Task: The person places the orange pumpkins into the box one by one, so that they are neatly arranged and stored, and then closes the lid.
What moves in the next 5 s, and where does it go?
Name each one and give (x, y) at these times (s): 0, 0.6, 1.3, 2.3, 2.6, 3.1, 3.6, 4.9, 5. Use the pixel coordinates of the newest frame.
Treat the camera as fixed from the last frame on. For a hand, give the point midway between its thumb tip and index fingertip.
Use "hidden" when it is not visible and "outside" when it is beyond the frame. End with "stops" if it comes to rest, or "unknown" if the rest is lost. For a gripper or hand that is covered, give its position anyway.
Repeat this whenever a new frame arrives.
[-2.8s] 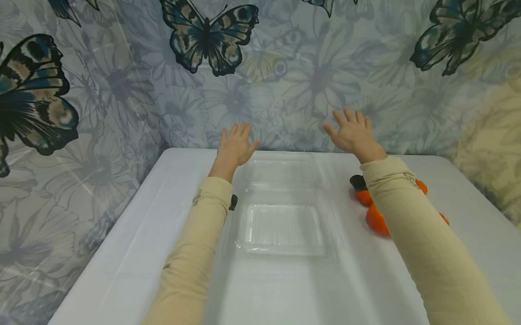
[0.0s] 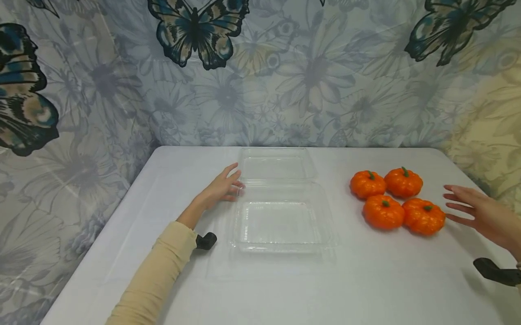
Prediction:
small orange pumpkin: (423, 217) (420, 215) (422, 212) (391, 176) (377, 172) (353, 170) (327, 170) (276, 192) (273, 193)
left hand: (245, 167) (255, 175) (256, 176) (255, 177) (256, 177) stops
right hand: (455, 189) (435, 206) (441, 200) (412, 168) (396, 164) (369, 162) (340, 163) (283, 185) (280, 187)

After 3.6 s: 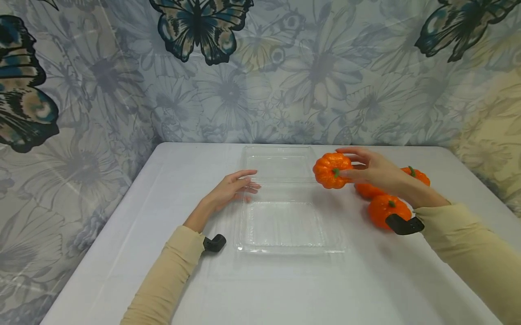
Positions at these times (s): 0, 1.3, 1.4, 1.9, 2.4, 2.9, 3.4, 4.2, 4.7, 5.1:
small orange pumpkin: (333, 171) (279, 191) (276, 192) (269, 201) stops
right hand: (346, 162) (286, 184) (283, 186) (276, 195) (276, 195) (278, 192) (283, 188) (329, 159) (369, 157) (398, 164)

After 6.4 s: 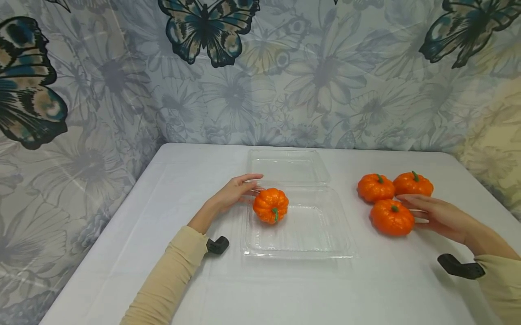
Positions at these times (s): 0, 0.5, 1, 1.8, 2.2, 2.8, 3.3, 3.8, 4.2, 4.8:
small orange pumpkin: (392, 218) (392, 218) (393, 224) (399, 228) (396, 211) (371, 191) (350, 190) (328, 198) (312, 209) (291, 221)
right hand: (413, 199) (416, 205) (414, 216) (413, 222) (411, 206) (387, 189) (365, 187) (343, 196) (325, 207) (303, 219)

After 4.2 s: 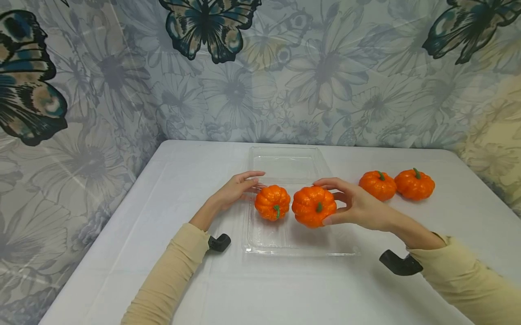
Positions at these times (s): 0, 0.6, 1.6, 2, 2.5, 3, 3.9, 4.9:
small orange pumpkin: (314, 207) (293, 219) (278, 225) (274, 229) stops
right hand: (326, 204) (305, 217) (290, 223) (286, 229) (285, 227) (291, 217) (374, 164) unknown

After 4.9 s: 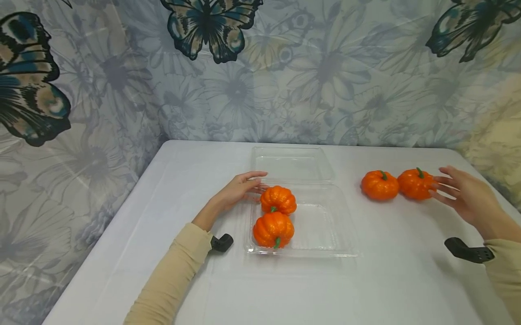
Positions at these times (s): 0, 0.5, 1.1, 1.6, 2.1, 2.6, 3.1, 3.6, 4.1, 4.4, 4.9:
small orange pumpkin: (417, 184) (417, 184) (417, 185) (427, 190) (428, 185) (416, 165) (394, 162) (359, 172) (336, 185) (324, 192) (315, 199)

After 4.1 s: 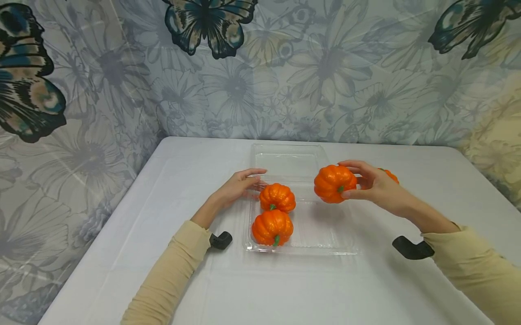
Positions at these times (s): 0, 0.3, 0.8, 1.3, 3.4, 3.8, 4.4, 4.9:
small orange pumpkin: (335, 183) (323, 190) (315, 198) (309, 201) stops
small orange pumpkin: (388, 177) (388, 177) (388, 177) (388, 177) (388, 177) (379, 184) (379, 185) (370, 184)
right hand: (349, 180) (335, 186) (324, 195) (320, 196) unknown

